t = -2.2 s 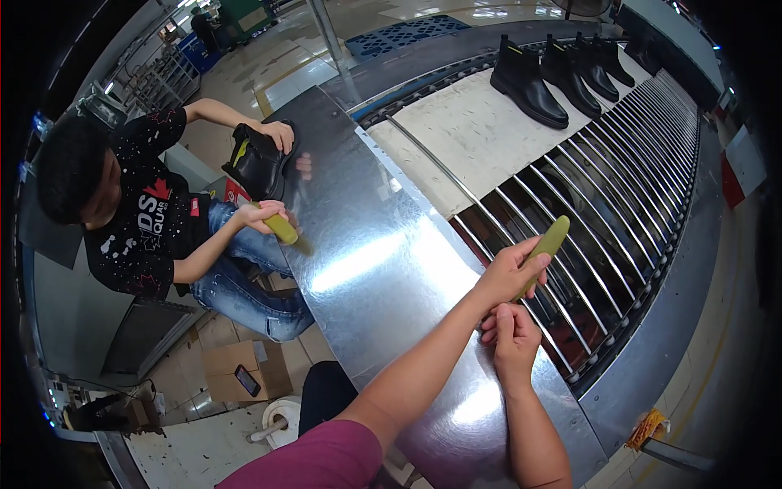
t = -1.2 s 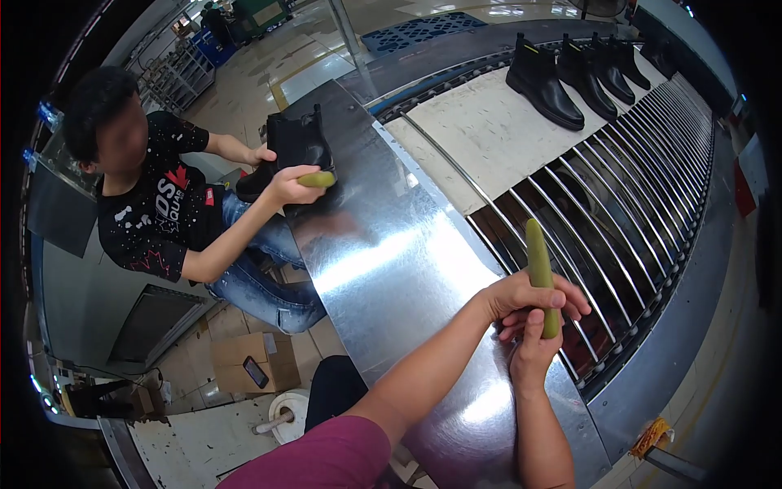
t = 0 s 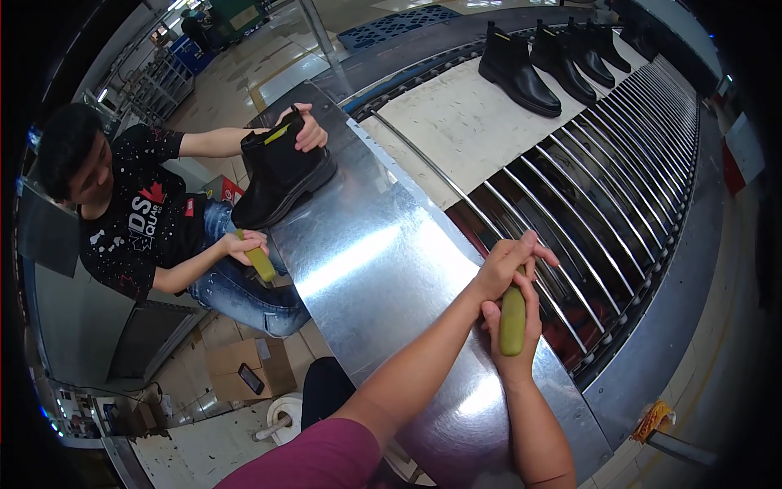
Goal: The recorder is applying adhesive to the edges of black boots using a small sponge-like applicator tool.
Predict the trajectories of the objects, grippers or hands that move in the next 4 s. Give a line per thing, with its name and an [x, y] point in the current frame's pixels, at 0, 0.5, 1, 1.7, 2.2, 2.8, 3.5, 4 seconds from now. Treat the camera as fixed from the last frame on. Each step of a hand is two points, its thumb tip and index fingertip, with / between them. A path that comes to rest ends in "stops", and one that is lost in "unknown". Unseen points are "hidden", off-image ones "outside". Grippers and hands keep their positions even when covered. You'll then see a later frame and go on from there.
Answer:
olive-green oblong applicator tool: [513, 311] [511, 310] [514, 307] [514, 307] [514, 300] [498, 292] [489, 289] [503, 296]
left hand: [528, 230]/[531, 281] [530, 232]/[548, 259] [534, 235]/[551, 252] [541, 237]/[554, 255] [529, 232]/[544, 243] [512, 217]/[535, 234] [511, 217]/[532, 243] [519, 221]/[538, 238]
right hand: [484, 306]/[515, 277] [484, 306]/[513, 276] [485, 303]/[513, 273] [490, 298]/[521, 267] [482, 301]/[520, 264] [479, 290]/[516, 261] [471, 291]/[511, 257] [483, 292]/[512, 259]

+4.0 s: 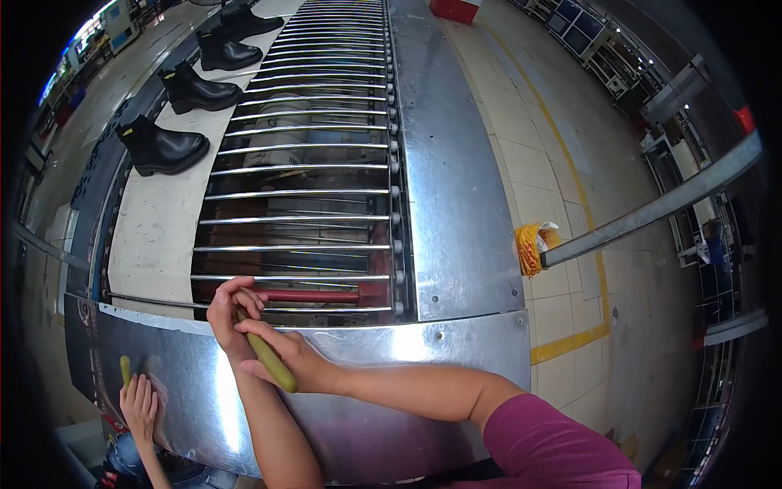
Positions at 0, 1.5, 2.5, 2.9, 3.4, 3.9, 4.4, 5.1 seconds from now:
olive-green oblong applicator tool: [265, 353] [287, 368] [292, 378] [294, 378] [295, 378] [310, 376] stops
left hand: [216, 290]/[248, 279] [248, 309]/[273, 307] [192, 323]/[216, 306] [189, 313]/[215, 296] [189, 309]/[213, 292] [206, 290]/[236, 279] [208, 285]/[239, 276] [208, 282]/[240, 277]
right hand: [248, 368]/[241, 323] [267, 377]/[260, 343] [270, 387]/[255, 368] [262, 384]/[251, 361] [266, 394]/[256, 374] [266, 384]/[251, 364] [267, 382]/[254, 357] [266, 378]/[253, 349]

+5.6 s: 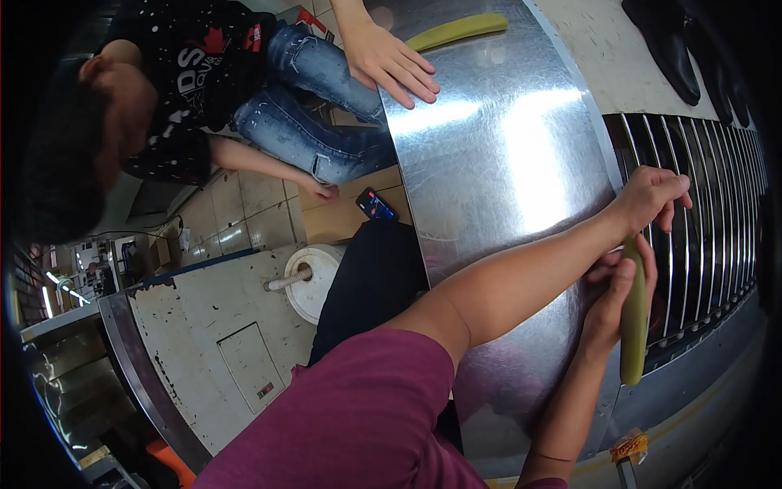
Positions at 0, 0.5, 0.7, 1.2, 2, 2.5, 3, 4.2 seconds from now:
olive-green oblong applicator tool: [634, 313] [653, 316] [651, 274] [645, 274] [630, 290] [627, 307] [653, 282] [642, 259]
left hand: [684, 179]/[682, 211] [688, 192]/[684, 222] [690, 204]/[682, 233] [702, 218]/[694, 255] [695, 240]/[683, 263] [685, 181]/[684, 240] [685, 182]/[686, 236] [681, 266]/[694, 248]
right hand: [624, 259]/[635, 234] [633, 275]/[612, 273] [638, 262]/[641, 247] [651, 262]/[644, 247] [649, 274]/[637, 267] [664, 309]/[646, 280] [684, 320]/[675, 278] [611, 277]/[654, 267]

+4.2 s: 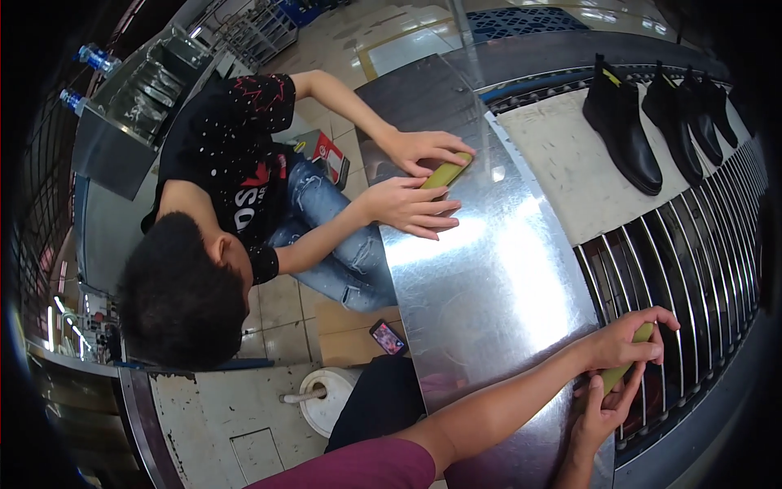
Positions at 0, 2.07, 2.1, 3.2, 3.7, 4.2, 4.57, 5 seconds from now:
olive-green oblong applicator tool: [624, 357] hidden hidden outside outside outside outside outside
left hand: [659, 353]/[674, 328] [610, 327]/[614, 293] [610, 326]/[614, 291] [585, 375]/[597, 343] [590, 413]/[610, 381] [581, 371]/[594, 335] [556, 394]/[563, 363] [556, 354]/[563, 324]
right hand: [597, 379]/[640, 357] outside outside outside outside outside outside outside

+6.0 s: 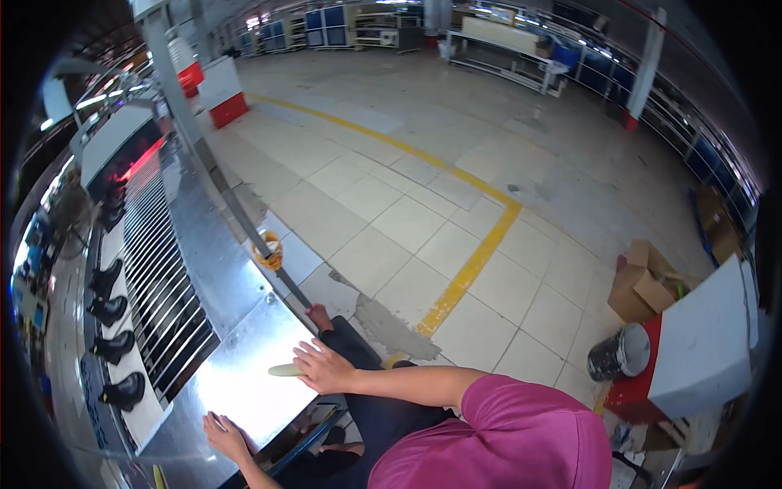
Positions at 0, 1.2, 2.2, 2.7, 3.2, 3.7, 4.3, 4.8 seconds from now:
olive-green oblong applicator tool: [296, 369] [254, 365] [263, 358] [263, 372] [253, 396] [255, 382] [248, 373] [246, 384]
right hand: [299, 381]/[293, 362] [267, 384]/[252, 363] [271, 376]/[257, 359] [268, 381]/[260, 364] [269, 395]/[264, 384] [270, 378]/[260, 363] [271, 363]/[263, 351] [273, 389]/[260, 374]

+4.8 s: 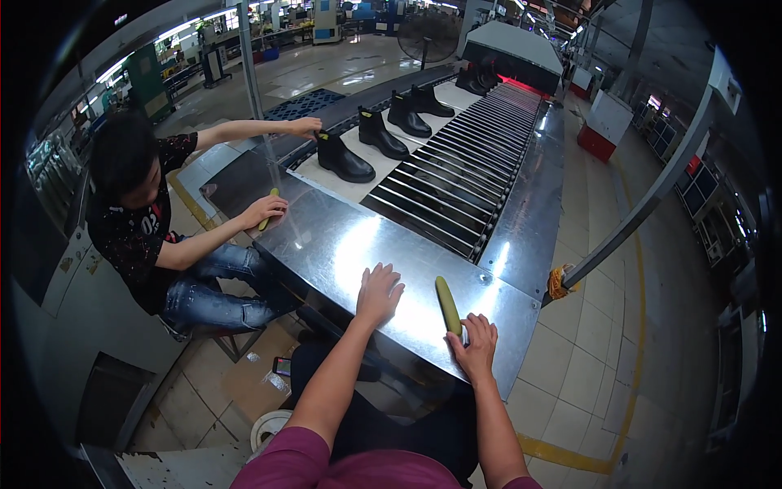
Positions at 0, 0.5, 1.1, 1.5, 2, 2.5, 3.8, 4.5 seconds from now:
olive-green oblong applicator tool: [448, 307] [455, 323] [458, 312] [460, 305] [468, 339] [468, 324] [469, 315] [466, 308]
right hand: [453, 336]/[465, 320] [456, 334]/[466, 317] [442, 339]/[456, 318] [455, 334]/[460, 315] [463, 332]/[476, 309] [463, 331]/[468, 310] [478, 327]/[484, 310] [470, 324]/[482, 313]

